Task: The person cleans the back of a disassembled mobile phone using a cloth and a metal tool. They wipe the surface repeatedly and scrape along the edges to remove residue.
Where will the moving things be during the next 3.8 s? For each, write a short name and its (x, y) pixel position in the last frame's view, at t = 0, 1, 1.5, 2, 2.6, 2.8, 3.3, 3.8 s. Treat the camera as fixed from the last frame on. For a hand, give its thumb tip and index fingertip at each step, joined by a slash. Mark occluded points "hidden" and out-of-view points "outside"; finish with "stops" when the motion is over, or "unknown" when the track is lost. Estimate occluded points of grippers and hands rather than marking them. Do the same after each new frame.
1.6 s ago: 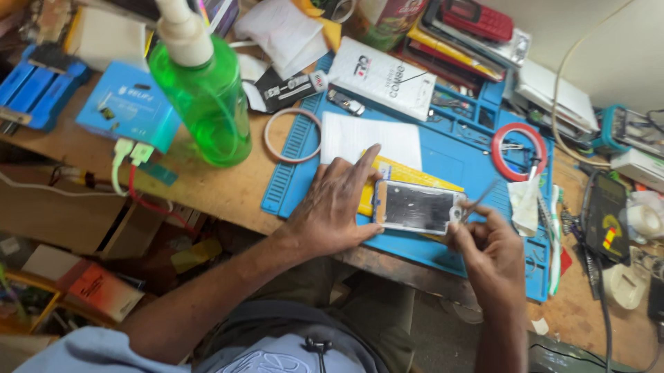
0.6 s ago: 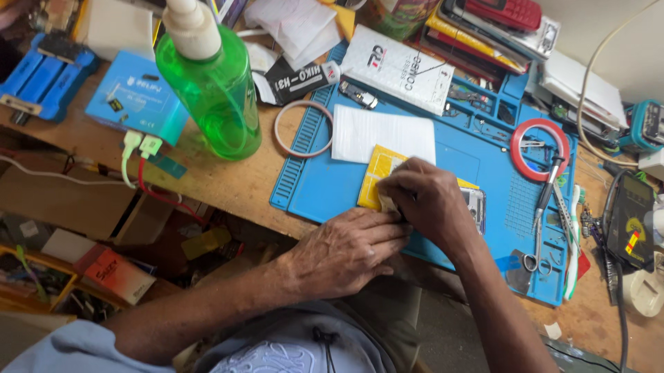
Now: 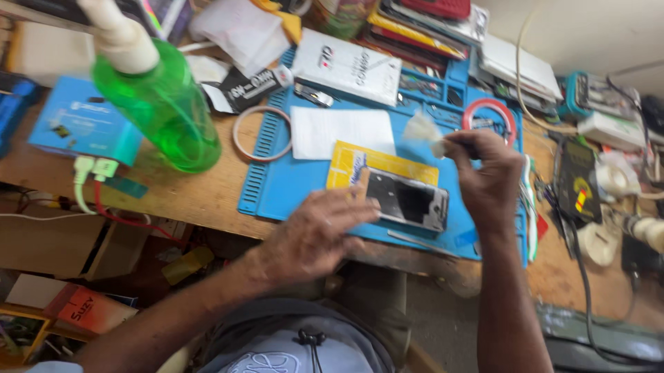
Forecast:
disassembled phone body: (405, 201) (338, 132) (339, 115) stops
thin metal scraping tool: (423, 245) (464, 257) (463, 237) (521, 233) (506, 207) (491, 203) (493, 204) (493, 211)
stained white cloth: (424, 131) (465, 180) stops
thin black phone bezel frame: hidden hidden outside (406, 170) (405, 183) (403, 180) (400, 168) (352, 154)
left hand: (360, 249)/(377, 214) (315, 165)/(322, 114) (359, 75)/(358, 70) (358, 218)/(367, 216) (358, 212)/(363, 202) (367, 215)/(372, 207) (367, 182)/(363, 177) (349, 168)/(353, 155)
right hand: (446, 146)/(448, 138) (455, 257)/(458, 251) (464, 245)/(467, 238) (477, 233)/(483, 230) (495, 227)/(501, 216) (484, 229)/(491, 214) stops

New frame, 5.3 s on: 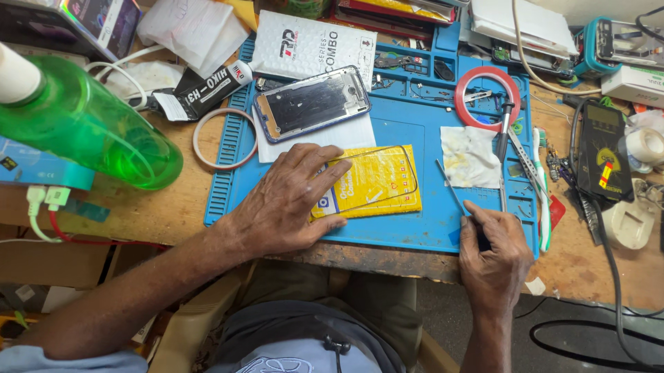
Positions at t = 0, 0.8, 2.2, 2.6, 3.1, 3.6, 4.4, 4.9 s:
thin metal scraping tool: (452, 191) (455, 181) (465, 183) (453, 222) stops
stained white cloth: (471, 157) (471, 157) (471, 157) (471, 157) (471, 157) (471, 157) (473, 156) (404, 192)
thin black phone bezel frame: (365, 180) (364, 185) (370, 192) (367, 194) (366, 195) (368, 195) (373, 192) (317, 210)
yellow padded packet: (366, 183) (366, 183) (378, 186) (350, 191) stops
left hand: (338, 225)/(345, 162) (325, 220)/(331, 184) (366, 165)/(362, 166) (369, 169)/(366, 166) (368, 166)/(363, 166) (369, 168)/(366, 165) (376, 155)/(381, 143) (293, 240)/(294, 184)
right hand: (466, 221)/(470, 201) (468, 221)/(472, 202) (466, 205)/(471, 190) (389, 181)/(392, 174) (405, 183)/(399, 175) (405, 181)/(404, 173) (478, 171)/(482, 168) (441, 189)/(430, 164)

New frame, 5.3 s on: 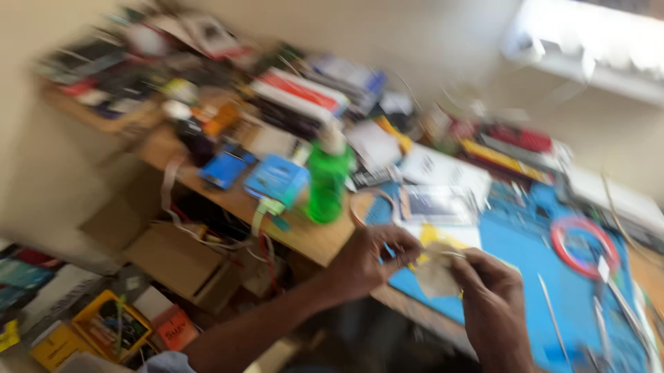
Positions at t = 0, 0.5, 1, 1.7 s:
stained white cloth: (438, 269) (367, 180) (349, 155) (360, 154)
left hand: (418, 256)/(421, 250) (372, 210)/(343, 149) (362, 187)/(341, 142) (363, 188)/(344, 142)
right hand: (449, 257)/(441, 252) (367, 155)/(366, 152) (357, 149)/(347, 137) (368, 148)/(351, 133)

